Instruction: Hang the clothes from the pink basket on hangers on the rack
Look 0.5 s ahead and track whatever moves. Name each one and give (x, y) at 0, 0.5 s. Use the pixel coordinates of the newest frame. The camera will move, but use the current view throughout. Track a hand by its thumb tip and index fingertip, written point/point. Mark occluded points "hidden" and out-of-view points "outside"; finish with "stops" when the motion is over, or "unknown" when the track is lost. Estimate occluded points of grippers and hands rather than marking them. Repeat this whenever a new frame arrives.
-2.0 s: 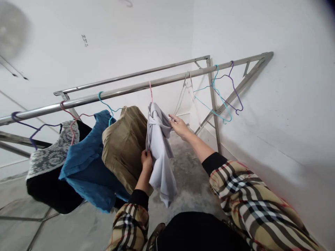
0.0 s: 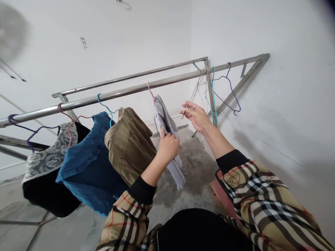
light grey hooded top: (167, 136) (159, 134)
left hand: (181, 145)/(178, 140) (146, 136)/(146, 126)
right hand: (185, 109)/(185, 102) (205, 114)/(205, 108)

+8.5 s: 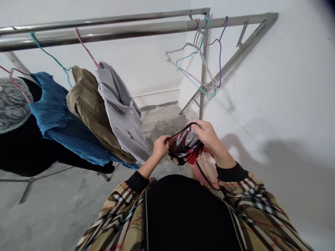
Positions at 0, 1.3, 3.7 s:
red and black patterned top: (184, 146) (151, 164) (159, 149)
white wire hanger: (189, 61) (186, 63) (179, 151)
left hand: (169, 142)/(171, 138) (155, 141)/(155, 148) (156, 138)/(161, 132)
right hand: (191, 125)/(185, 125) (210, 72)/(206, 71) (189, 149)/(187, 156)

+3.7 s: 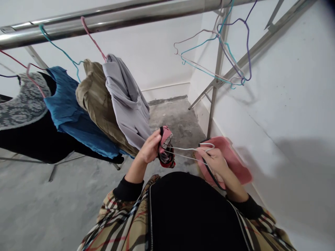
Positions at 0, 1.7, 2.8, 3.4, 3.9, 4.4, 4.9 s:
red and black patterned top: (166, 148) (178, 155) (178, 156) (170, 148) (174, 137) (178, 144) (178, 145)
white wire hanger: (187, 151) (181, 139) (177, 143) (166, 136) (170, 123) (170, 129) (172, 127)
left hand: (163, 137)/(169, 129) (158, 144)/(160, 141) (153, 148)/(154, 145) (151, 142)/(152, 139) (150, 130)/(149, 126) (151, 134)/(152, 131) (151, 133)/(152, 130)

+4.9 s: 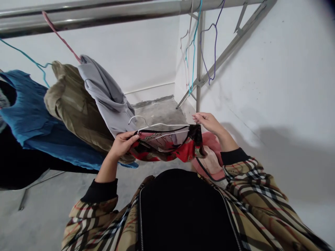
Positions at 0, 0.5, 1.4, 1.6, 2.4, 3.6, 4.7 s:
red and black patterned top: (169, 145) (163, 143) (177, 142) (178, 142) (178, 141) (142, 101) (135, 118)
white wire hanger: (161, 128) (160, 121) (177, 119) (182, 117) (163, 125) (125, 64) (120, 64)
pale pink hanger: (186, 50) (186, 50) (186, 50) (186, 50) (186, 50) (186, 50) (176, 65)
left hand: (140, 137)/(141, 134) (139, 131)/(141, 129) (139, 134)/(140, 133) (130, 128)/(130, 128) (140, 124)/(140, 123) (147, 148)/(148, 142) (139, 153)/(140, 150)
right hand: (194, 115)/(191, 118) (193, 120)/(187, 119) (207, 120)/(203, 121) (214, 121)/(210, 122) (195, 129)/(192, 129) (146, 74)/(145, 77) (173, 99)/(174, 97)

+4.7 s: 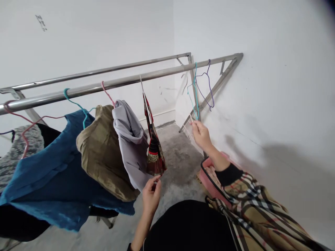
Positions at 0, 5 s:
pale pink hanger: (188, 101) (207, 152)
left hand: (160, 181)/(160, 177) (235, 208)/(233, 191)
right hand: (189, 125)/(189, 124) (220, 172)/(219, 174)

